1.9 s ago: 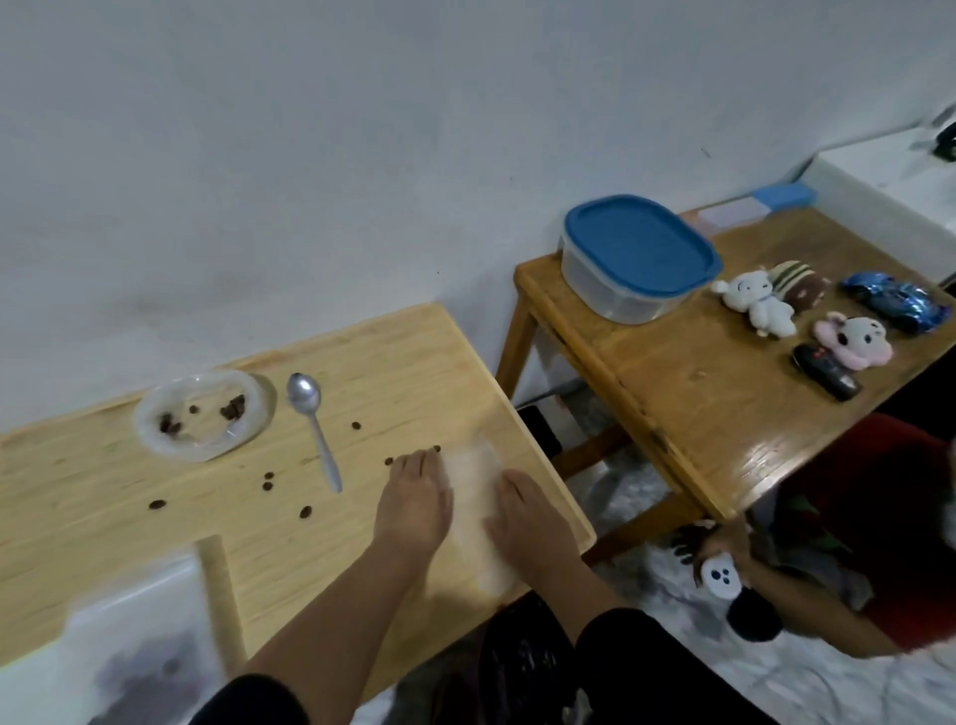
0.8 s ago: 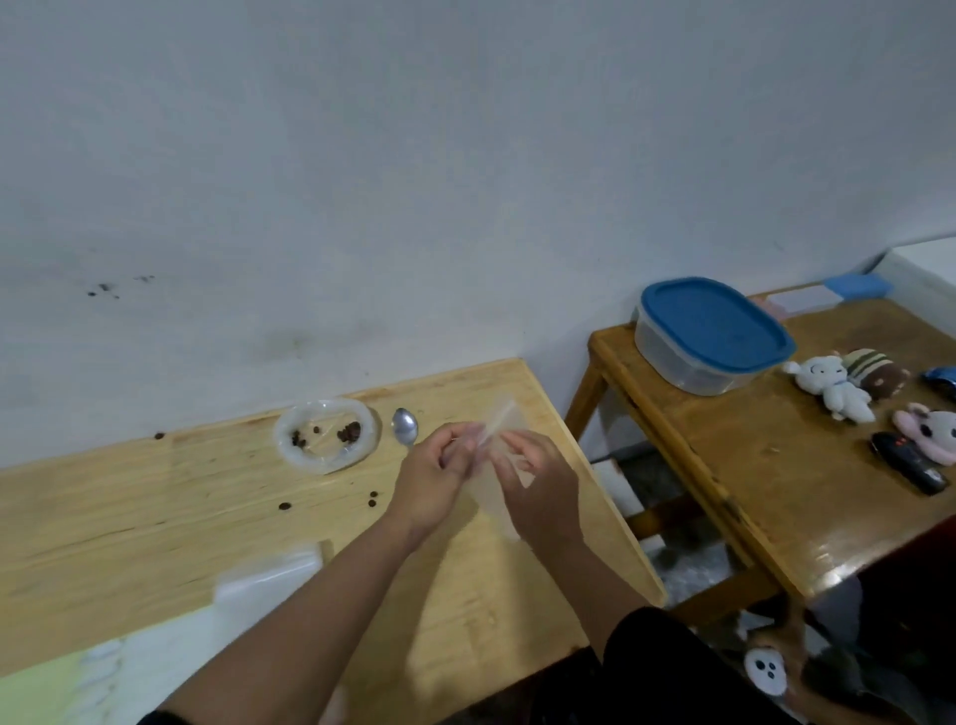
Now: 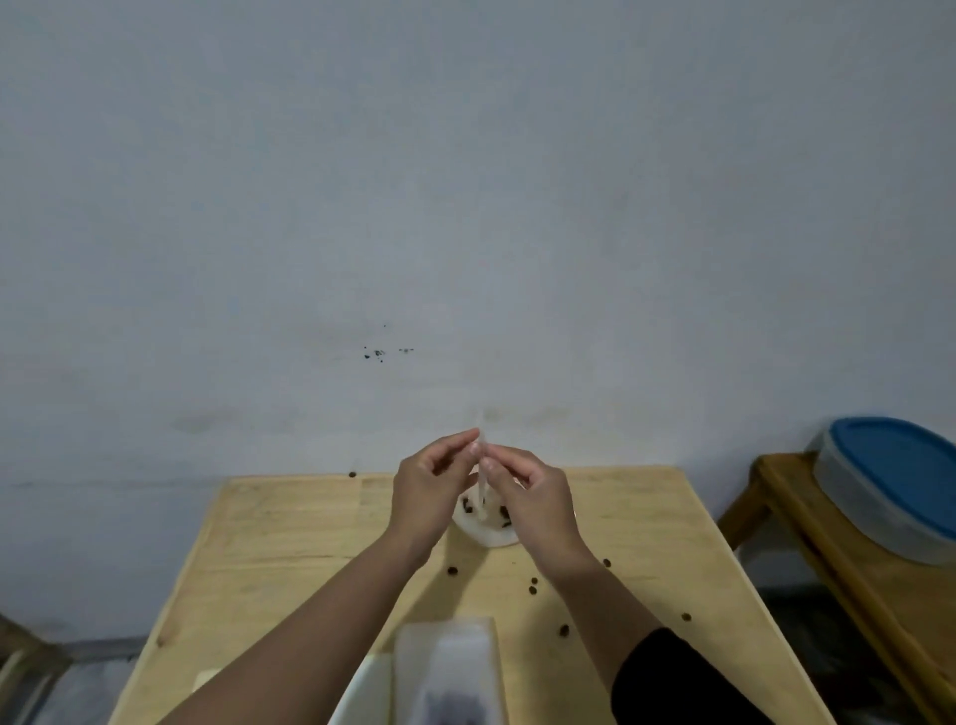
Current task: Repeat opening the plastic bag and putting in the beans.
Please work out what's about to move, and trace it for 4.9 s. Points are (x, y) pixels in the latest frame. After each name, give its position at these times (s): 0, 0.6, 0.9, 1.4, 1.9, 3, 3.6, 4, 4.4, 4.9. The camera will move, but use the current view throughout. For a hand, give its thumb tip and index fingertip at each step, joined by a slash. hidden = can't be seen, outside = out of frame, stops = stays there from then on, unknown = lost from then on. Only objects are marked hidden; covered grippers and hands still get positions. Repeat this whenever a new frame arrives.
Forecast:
frosted zip bag: (484, 486) (516, 467) (519, 474) (512, 484) (498, 485) (481, 494) (449, 517) (449, 532) (453, 537) (459, 525)
metal spoon: (594, 571) (594, 571) (594, 571) (594, 571) (594, 571) (594, 571) (575, 531) (579, 519) (540, 486) (526, 514)
left hand: (478, 446)/(479, 432) (511, 429)/(503, 406) (511, 443)/(519, 428) (487, 454)/(504, 442) (490, 456)/(486, 420) (500, 517)/(481, 429) (473, 529)/(440, 458) (475, 543)/(438, 474) (484, 544)/(444, 482) (496, 528)/(459, 480)
right hand: (487, 461)/(481, 444) (527, 438)/(519, 440) (519, 449)/(517, 440) (533, 456)/(522, 452) (509, 448)/(489, 442) (504, 477)/(483, 461) (581, 574)/(581, 571) (589, 549)/(584, 550) (549, 517)/(542, 516) (542, 525)/(542, 542)

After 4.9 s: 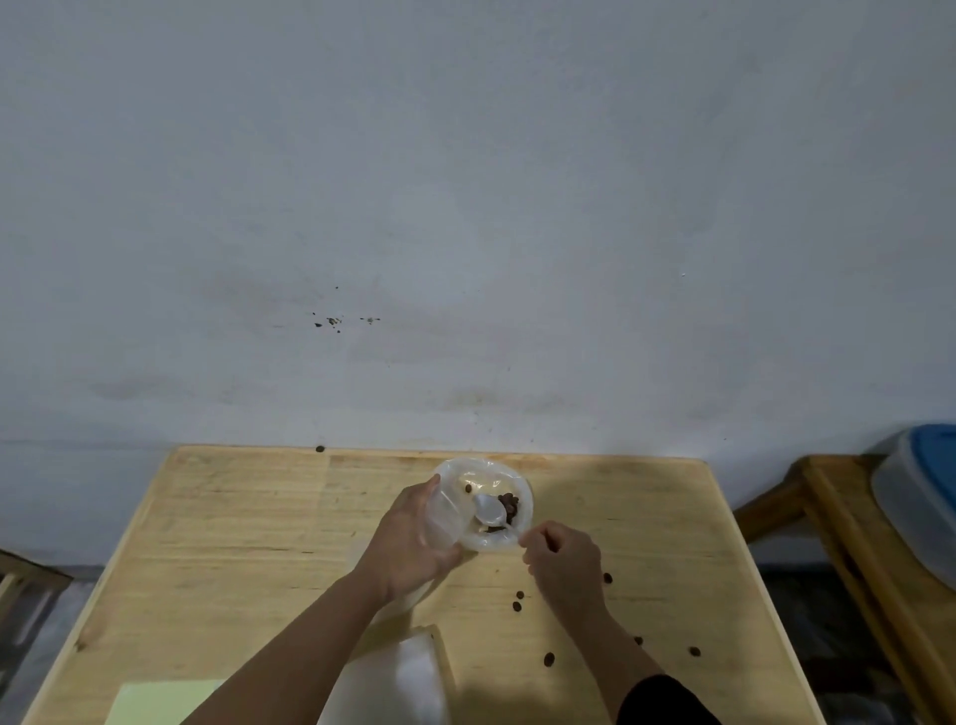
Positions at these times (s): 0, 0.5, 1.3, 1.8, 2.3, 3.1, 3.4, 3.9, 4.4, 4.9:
metal spoon: (515, 532) (509, 526) (510, 519) (530, 510) (515, 482) (524, 521) (535, 504) (514, 488) (544, 502) (525, 510)
left hand: (476, 545)/(440, 474) (469, 539)/(445, 476) (480, 550)/(451, 474) (472, 554)/(438, 481) (464, 549)/(436, 473) (485, 548)/(452, 463) (481, 550)/(447, 467) (478, 540)/(444, 463) (487, 552)/(449, 465) (493, 555)/(461, 462)
right hand: (534, 538)/(532, 557) (521, 535)/(517, 552) (532, 531)/(516, 523) (558, 514)/(541, 510) (563, 472)/(537, 475) (552, 525)/(536, 525) (575, 506)/(555, 506) (558, 473)/(536, 479) (574, 499)/(554, 500) (552, 516)/(535, 513)

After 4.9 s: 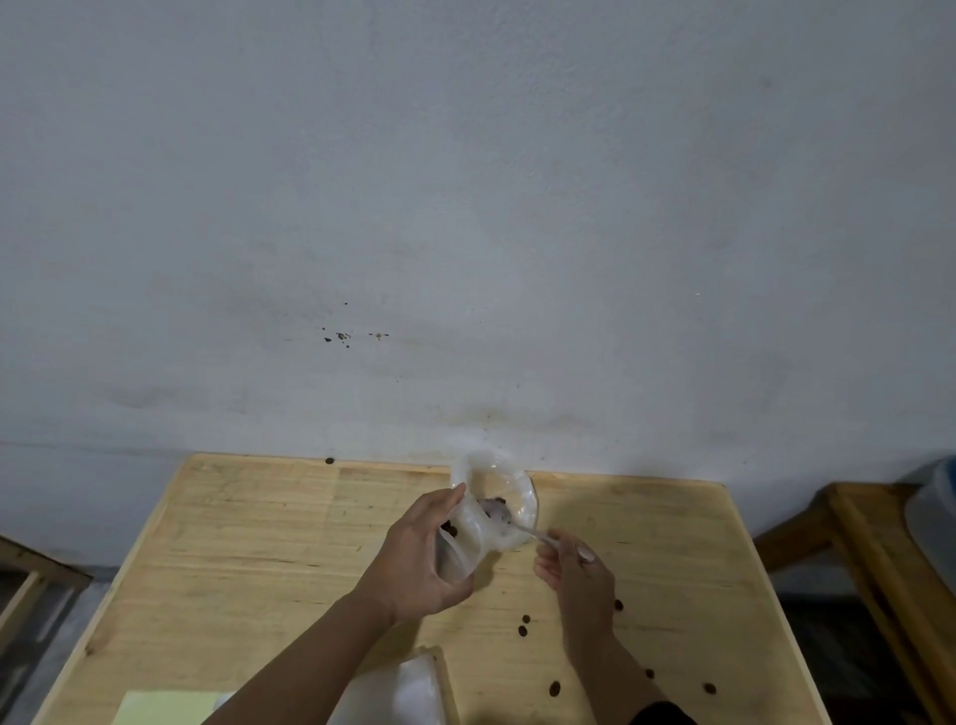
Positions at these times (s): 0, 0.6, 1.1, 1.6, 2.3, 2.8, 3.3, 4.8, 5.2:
metal spoon: (532, 532) (545, 518) (523, 513) (529, 526) (525, 536) (531, 507) (550, 514) (541, 527) (538, 524)
left hand: (497, 578)/(467, 480) (478, 575)/(451, 488) (476, 571)/(449, 487) (480, 575)/(449, 486) (465, 588)/(450, 495) (481, 576)/(448, 487) (481, 584)/(456, 488) (470, 583)/(448, 489) (471, 589)/(459, 492)
right hand: (561, 538)/(543, 534) (588, 524)/(568, 523) (567, 502)/(543, 507) (569, 519)/(547, 523) (549, 538)/(538, 539) (577, 493)/(553, 500) (578, 510)/(556, 511) (583, 528)/(561, 527) (575, 523)/(555, 524)

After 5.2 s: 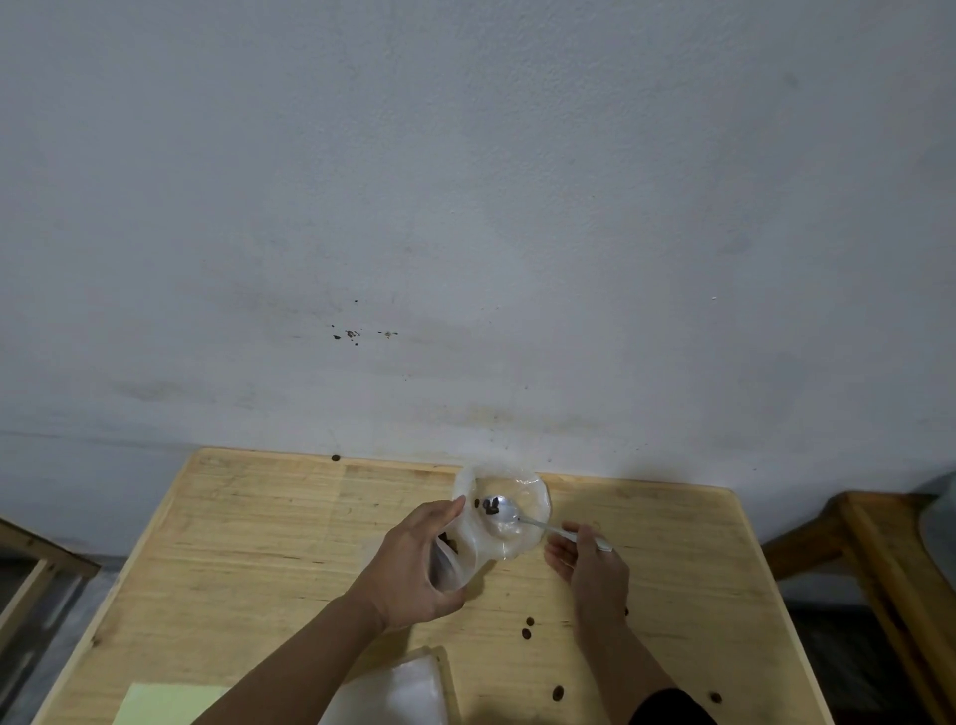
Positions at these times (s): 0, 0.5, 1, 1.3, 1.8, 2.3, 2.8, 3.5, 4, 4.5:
frosted zip bag: (448, 564) (445, 561) (449, 561) (444, 558) (448, 557) (445, 556) (444, 557) (431, 561) (431, 559) (421, 545)
metal spoon: (544, 526) (541, 528) (544, 525) (530, 524) (532, 524) (549, 510) (528, 511) (581, 540) (567, 543) (568, 519)
left hand: (475, 591)/(465, 492) (469, 589)/(461, 493) (482, 591)/(466, 492) (476, 590)/(459, 490) (470, 585)/(466, 487) (477, 580)/(457, 487) (479, 573)/(456, 483) (467, 565)/(440, 485) (484, 568)/(449, 483) (472, 573)/(423, 439)
right hand: (581, 526)/(561, 526) (577, 534)/(558, 532) (584, 526)/(563, 526) (558, 527)/(543, 524) (556, 529)/(546, 525) (599, 507)/(572, 511) (574, 500)/(545, 506) (599, 575)/(592, 562) (583, 575)/(577, 580) (484, 493)/(450, 500)

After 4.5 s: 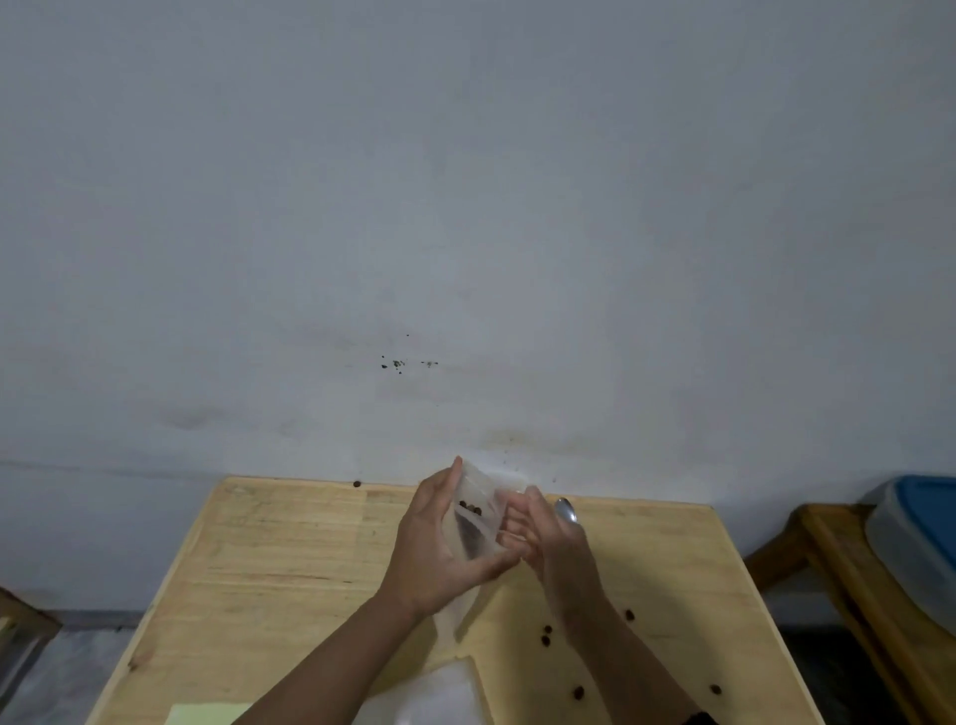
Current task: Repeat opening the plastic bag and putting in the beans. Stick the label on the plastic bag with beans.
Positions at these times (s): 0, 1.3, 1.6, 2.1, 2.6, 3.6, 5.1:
frosted zip bag: (471, 541) outside outside outside outside outside outside
small white label: hidden hidden hidden hidden hidden outside (32, 707)
left hand: (522, 558)/(463, 453) (426, 616)/(441, 623) (439, 683)/(448, 693) outside (400, 715)/outside outside (22, 691)/(30, 639)
right hand: (522, 495)/(493, 502) (530, 609)/(520, 618) (521, 675)/(516, 688) (498, 716)/(502, 719) (412, 721)/(419, 724) outside (26, 718)/(30, 695)

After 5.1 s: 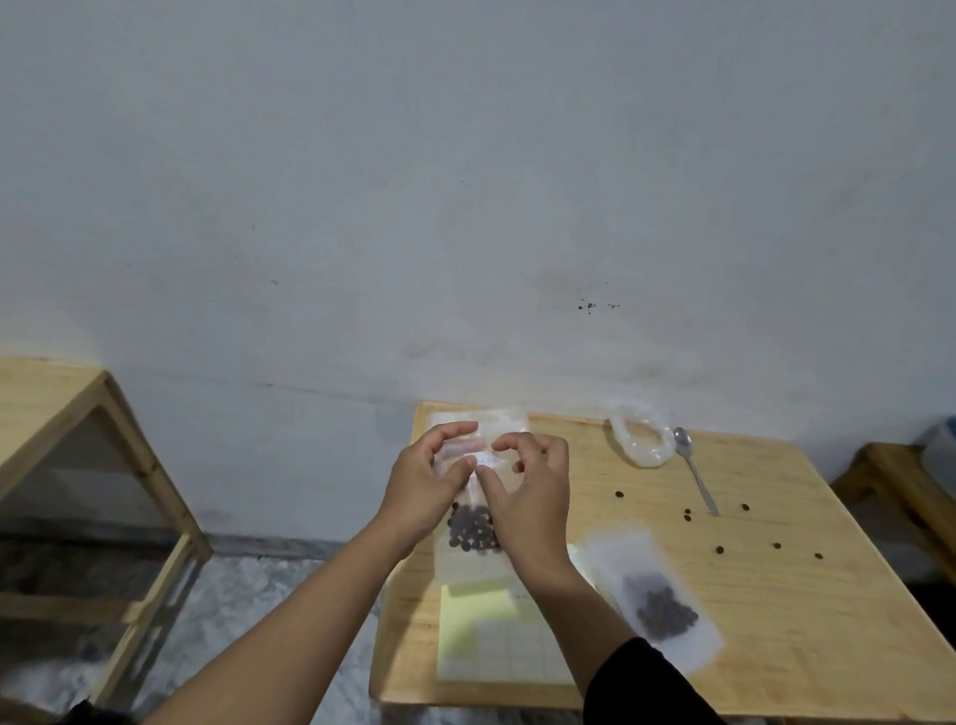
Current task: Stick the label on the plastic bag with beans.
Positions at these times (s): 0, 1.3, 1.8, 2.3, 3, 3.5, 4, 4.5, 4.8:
frosted zip bag: (476, 499) (505, 462) (502, 481) stops
frosted zip bag with beans: (653, 599) (653, 599) (653, 599) (653, 599) (635, 602) (605, 558) (453, 599) (443, 602) (467, 550)
small white label: (482, 460) (510, 431) (505, 454) stops
small white label: (523, 593) (523, 593) (523, 593) (523, 593) (523, 593) (523, 593) (523, 593) (526, 588) (495, 509)
left hand: (473, 453)/(479, 423) (492, 436)/(485, 418) (485, 476)/(478, 457) (501, 491)/(505, 470) (626, 583)/(609, 550) (595, 531)/(582, 501) (445, 572)/(449, 536) (434, 575)/(436, 538) (458, 528)/(459, 492)
right hand: (481, 465)/(488, 450) (524, 459)/(529, 443) (528, 488)/(521, 481) (560, 500)/(570, 474) (664, 583)/(673, 565) (649, 547)/(646, 521) (536, 589)/(529, 592) (537, 583)/(533, 591) (513, 509)/(510, 515)

